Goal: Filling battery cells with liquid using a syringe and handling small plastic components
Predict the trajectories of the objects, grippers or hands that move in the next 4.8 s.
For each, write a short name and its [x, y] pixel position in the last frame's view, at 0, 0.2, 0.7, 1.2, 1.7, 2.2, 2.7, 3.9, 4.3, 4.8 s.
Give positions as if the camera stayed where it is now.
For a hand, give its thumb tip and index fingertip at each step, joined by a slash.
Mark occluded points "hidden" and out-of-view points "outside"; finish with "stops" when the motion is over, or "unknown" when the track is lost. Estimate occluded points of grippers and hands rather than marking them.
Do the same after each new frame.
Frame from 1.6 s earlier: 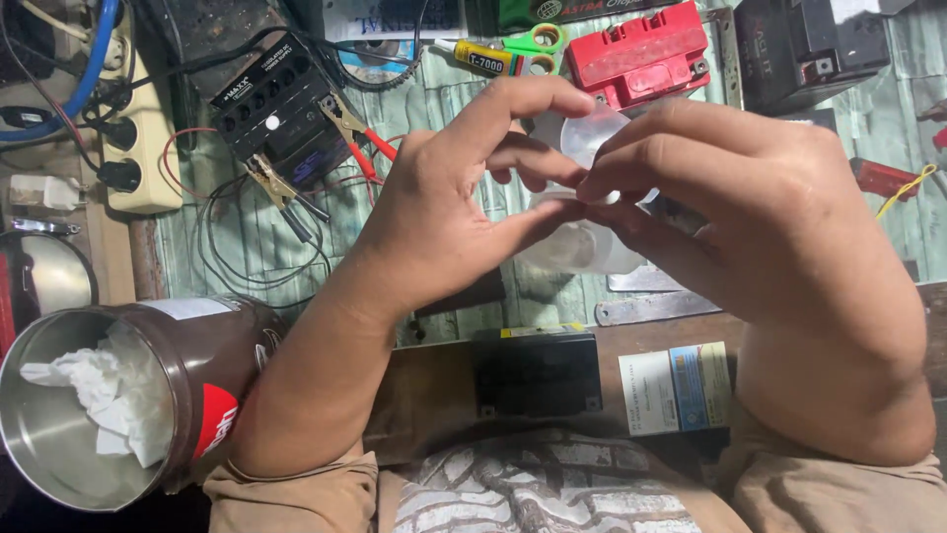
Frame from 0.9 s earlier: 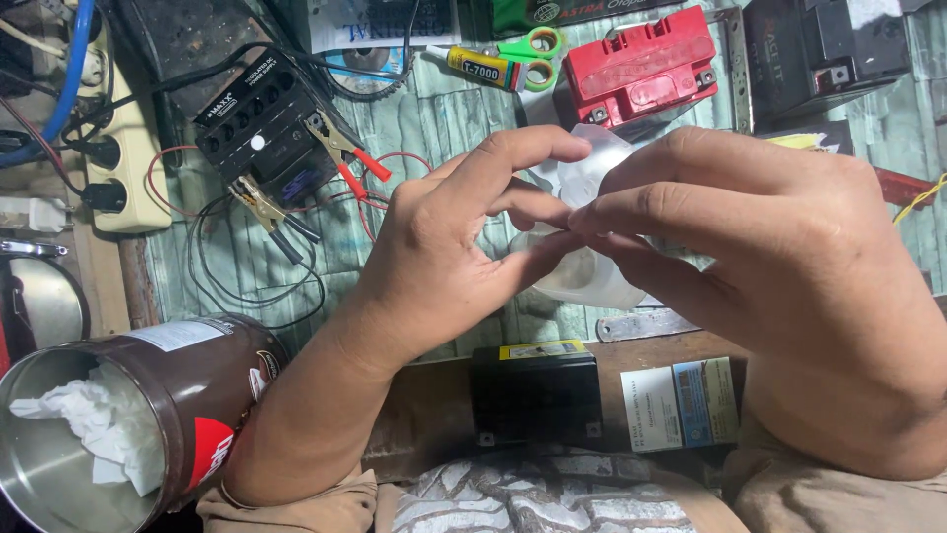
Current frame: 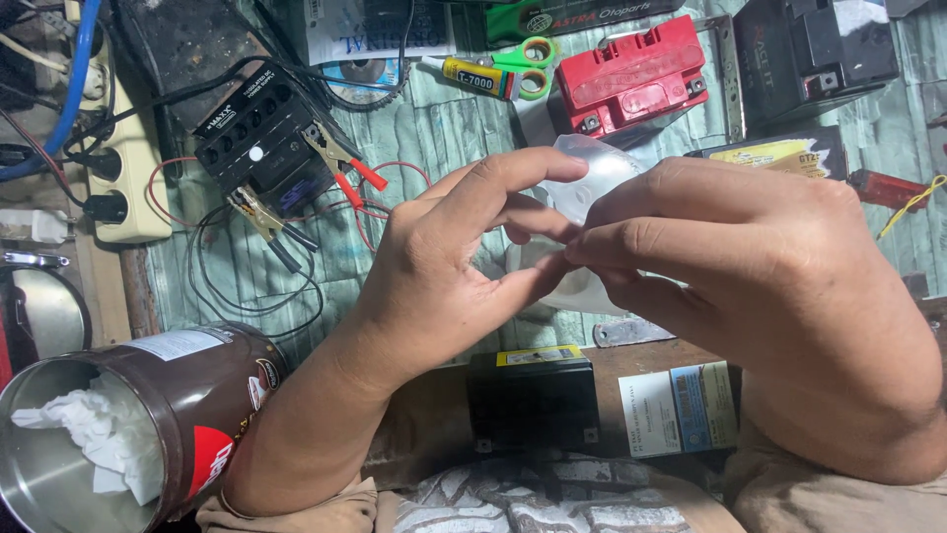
left hand: [581, 255]/[575, 178] [578, 247]/[574, 184] [585, 249]/[573, 215] [586, 251]/[565, 225] [588, 256]/[563, 230] [586, 256]/[560, 234] [582, 258]/[554, 240] [574, 254]/[548, 235] [576, 257]/[551, 241] [574, 256]/[552, 246]
right hand: [595, 256]/[578, 258] [594, 257]/[574, 253] [596, 251]/[581, 242] [597, 247]/[602, 254] [596, 256]/[603, 262] [592, 256]/[613, 254] [590, 260]/[614, 246] [594, 277]/[626, 244] [598, 273]/[635, 241] [609, 271]/[646, 243]

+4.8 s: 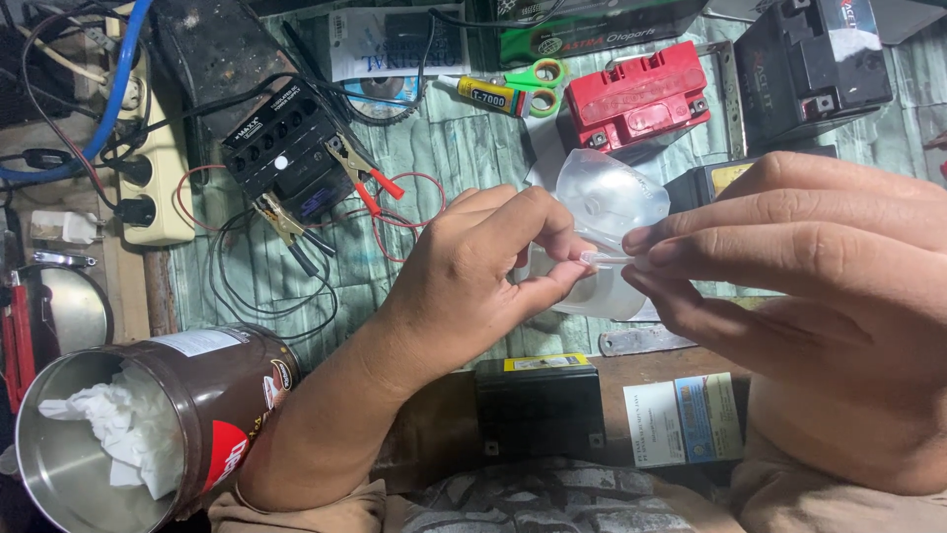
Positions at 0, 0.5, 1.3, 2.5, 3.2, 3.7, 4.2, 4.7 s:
thin clear syringe with white plunger: [593, 258] [591, 254] [586, 258] [840, 260] [732, 432] [686, 449] [688, 423] [688, 423]
left hand: [583, 261]/[563, 250] [584, 261]/[562, 251] [582, 260]/[552, 241] [513, 390]/[502, 372] [502, 457]/[523, 367] [509, 489]/[525, 359] [512, 509]/[522, 364] [519, 504]/[524, 373]
right hand: [617, 270]/[651, 243] [629, 269]/[670, 241] [625, 271]/[663, 249] [821, 267]/[850, 222] [750, 435]/[811, 464] [673, 434]/[845, 508] [872, 471]/[675, 441] [869, 475]/[676, 423]

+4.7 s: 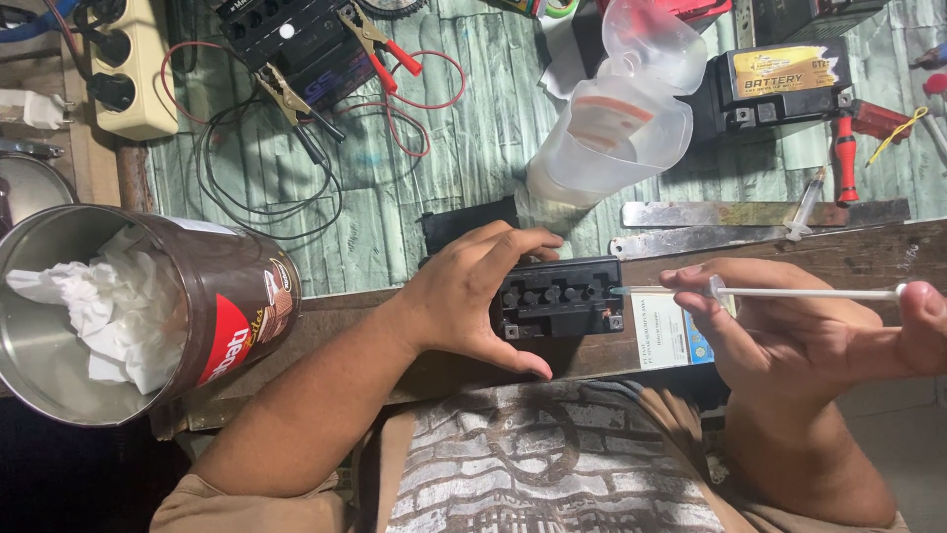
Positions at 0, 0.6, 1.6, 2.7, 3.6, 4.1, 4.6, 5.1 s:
thin clear syringe with white plunger: [715, 290] [686, 301] [671, 297] [672, 296] [675, 297] stops
left hand: [547, 379]/[556, 244] [546, 352]/[555, 244] [542, 340]/[556, 246] stops
right hand: [895, 306]/[701, 294] [842, 327]/[678, 300] [814, 318]/[673, 299] [812, 321]/[675, 281] [812, 320]/[676, 278] [808, 316]/[687, 280] [668, 319]/[799, 328] [783, 322]/[689, 293]

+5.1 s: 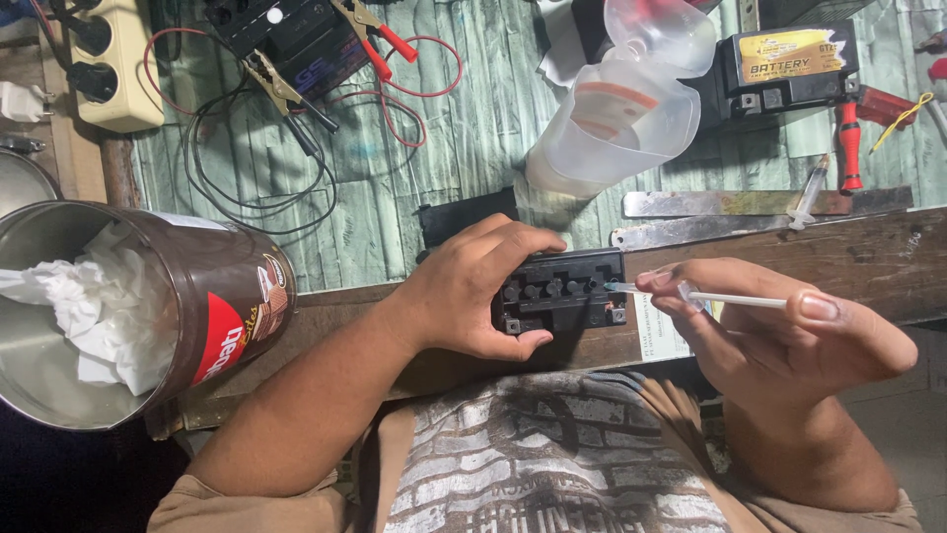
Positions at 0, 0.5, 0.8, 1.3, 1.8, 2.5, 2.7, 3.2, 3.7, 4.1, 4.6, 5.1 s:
right hand: [789, 316]/[692, 287] [685, 325]/[803, 325] [679, 313]/[803, 324] [672, 310]/[796, 319] [675, 302]/[791, 314] [675, 302]/[789, 313] [674, 306]/[788, 314] [676, 298]/[778, 307] [671, 298]/[774, 309] [672, 297]/[769, 307] [672, 302]/[765, 308] [669, 304]/[743, 300]

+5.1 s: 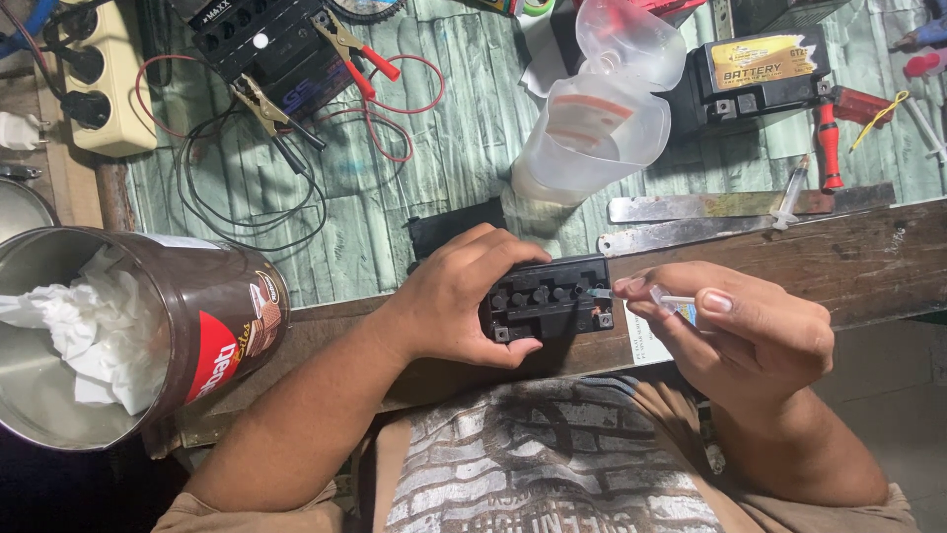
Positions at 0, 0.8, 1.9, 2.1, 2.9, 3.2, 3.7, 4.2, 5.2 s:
thin clear syringe with white plunger: [654, 296] [654, 297] [650, 298] [652, 298] [674, 285] [741, 263] [819, 100] [631, 78] [621, 46]
left hand: [535, 344]/[544, 262] [535, 344]/[544, 263] [536, 344]/[545, 261] [538, 345]/[546, 260] [537, 347]/[544, 251] [542, 356]/[542, 242] [557, 301]/[536, 279] [585, 73]/[582, 77] [628, 67]/[617, 11]
right hand: [650, 307]/[716, 301] [652, 309]/[703, 304] [644, 308]/[680, 306] [640, 307]/[681, 302] [662, 288]/[717, 277] [736, 258]/[845, 251] [848, 87]/[893, 32] [632, 61]/[672, 36] [617, 62]/[625, 32]

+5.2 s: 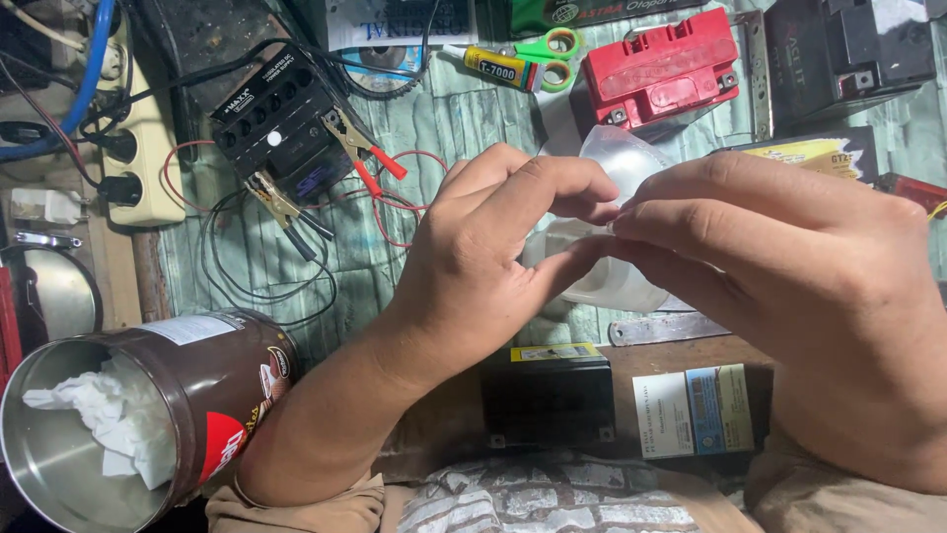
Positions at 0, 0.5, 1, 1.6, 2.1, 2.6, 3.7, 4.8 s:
left hand: [621, 239]/[605, 196] [612, 227]/[602, 197] [606, 231]/[589, 217] [600, 225]/[580, 224] [605, 220]/[571, 230] [610, 220]/[571, 232] [608, 217]/[568, 241] [603, 214]/[560, 242]
right hand: [605, 247]/[613, 221] [622, 235]/[608, 222] [621, 229]/[615, 220] [625, 225]/[611, 221] [625, 229]/[616, 218] [633, 232]/[635, 216] [637, 244]/[675, 226] [637, 240]/[687, 224]

